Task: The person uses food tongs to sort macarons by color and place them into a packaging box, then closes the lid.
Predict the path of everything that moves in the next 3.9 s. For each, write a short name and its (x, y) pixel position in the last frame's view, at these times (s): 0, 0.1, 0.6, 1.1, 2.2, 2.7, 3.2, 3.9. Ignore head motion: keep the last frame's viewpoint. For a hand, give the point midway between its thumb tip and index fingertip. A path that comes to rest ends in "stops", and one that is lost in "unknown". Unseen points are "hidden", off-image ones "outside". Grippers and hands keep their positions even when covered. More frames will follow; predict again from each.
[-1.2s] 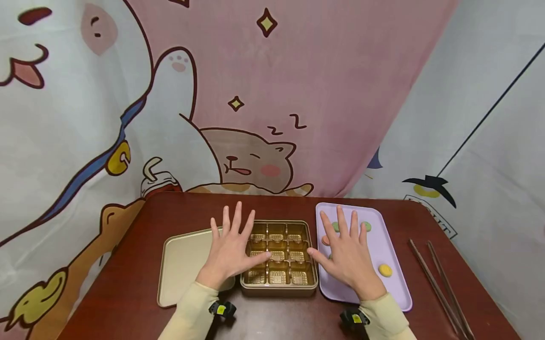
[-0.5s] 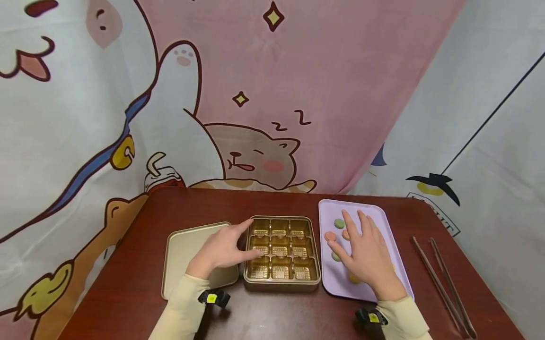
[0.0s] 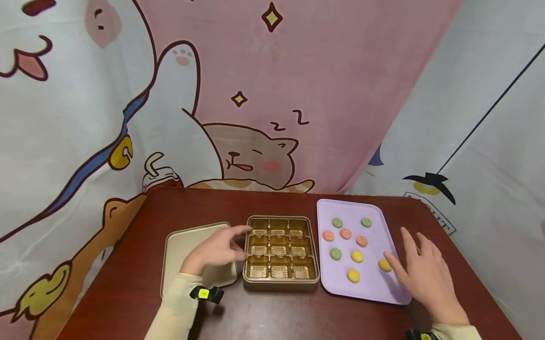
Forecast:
metal food tongs: (440, 266) (440, 266) (434, 270) (430, 270) (389, 256) (384, 254) (384, 251) (336, 255)
green macaron: (366, 223) (366, 223) (366, 223) (366, 223) (366, 223) (365, 222) (363, 217) (317, 220)
right hand: (402, 243) (418, 248) (445, 286) (451, 286) (407, 257) (400, 255) (399, 252) (360, 253)

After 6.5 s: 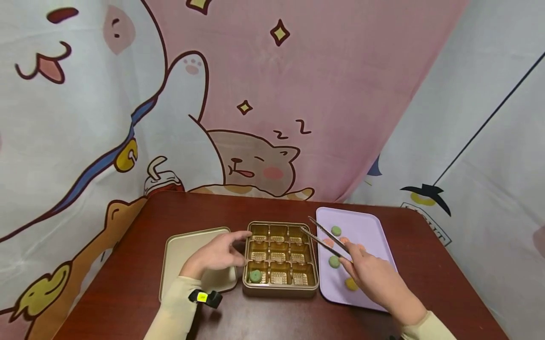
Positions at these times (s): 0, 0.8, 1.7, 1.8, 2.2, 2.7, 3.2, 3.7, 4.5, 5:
metal food tongs: (341, 251) (361, 252) (362, 254) (362, 254) (363, 254) (362, 249) (356, 246) (340, 249) (304, 260) (298, 263)
green macaron: (336, 230) (336, 230) (336, 230) (336, 230) (336, 231) (335, 228) (327, 224) (307, 227) (269, 244) (263, 247)
right hand: (349, 254) (372, 258) (370, 259) (370, 259) (371, 259) (371, 257) (365, 254) (347, 252) (315, 265) (308, 269)

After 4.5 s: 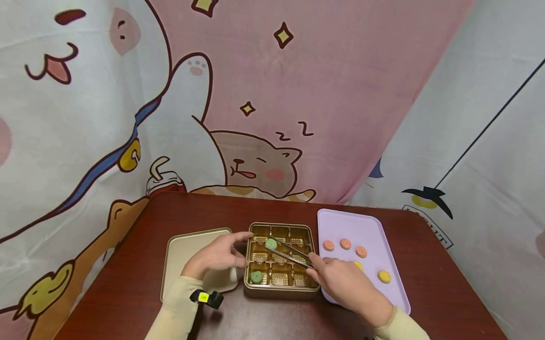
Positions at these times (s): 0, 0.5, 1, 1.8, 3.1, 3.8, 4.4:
metal food tongs: (306, 262) (299, 264) (299, 264) (312, 261) (353, 264) (360, 275) (367, 282)
green macaron: (271, 245) (264, 247) (261, 258) stops
right hand: (316, 266) (310, 270) (310, 268) (322, 267) (360, 266) (368, 282) (375, 289)

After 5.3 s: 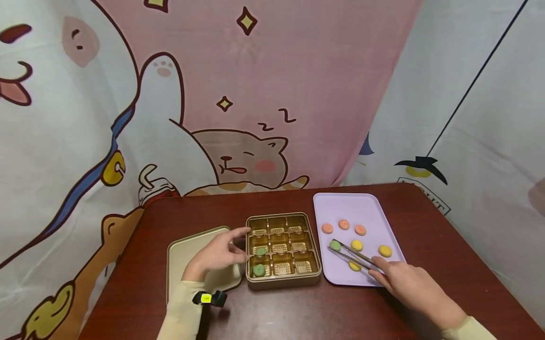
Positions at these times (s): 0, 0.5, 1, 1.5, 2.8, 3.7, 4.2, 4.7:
metal food tongs: (369, 264) (369, 265) (370, 264) (369, 260) (343, 245) (303, 235) (293, 235) (294, 235)
green macaron: (336, 246) (336, 246) (336, 245) (334, 240) (308, 226) (272, 221) (261, 223) (259, 233)
right hand: (377, 273) (378, 273) (378, 272) (378, 269) (353, 251) (316, 241) (303, 240) (305, 239)

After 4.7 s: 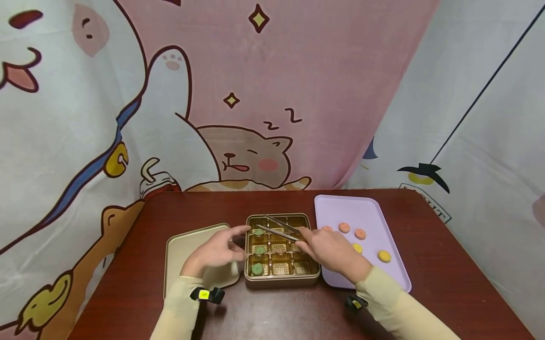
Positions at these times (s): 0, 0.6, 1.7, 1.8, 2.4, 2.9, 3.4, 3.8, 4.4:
metal food tongs: (295, 235) (296, 236) (338, 238) (343, 239) (356, 242) (358, 243) (357, 246) stops
right hand: (306, 240) (309, 242) (348, 242) (352, 244) (366, 244) (369, 251) (370, 256) stops

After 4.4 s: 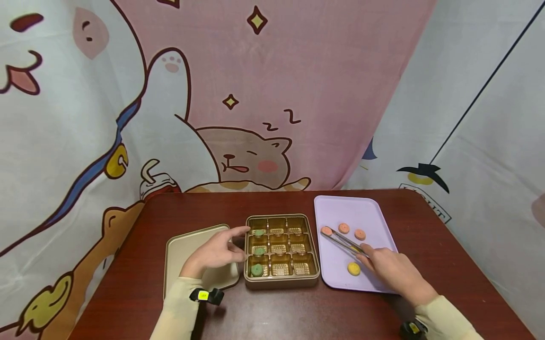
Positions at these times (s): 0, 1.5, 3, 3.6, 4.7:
metal food tongs: (356, 248) (356, 244) (324, 271) (322, 274) (331, 263)
pink macaron: (327, 231) (324, 224) (286, 257) (281, 270) (281, 270)
right hand: (367, 258) (366, 249) (335, 277) (333, 278) (339, 265)

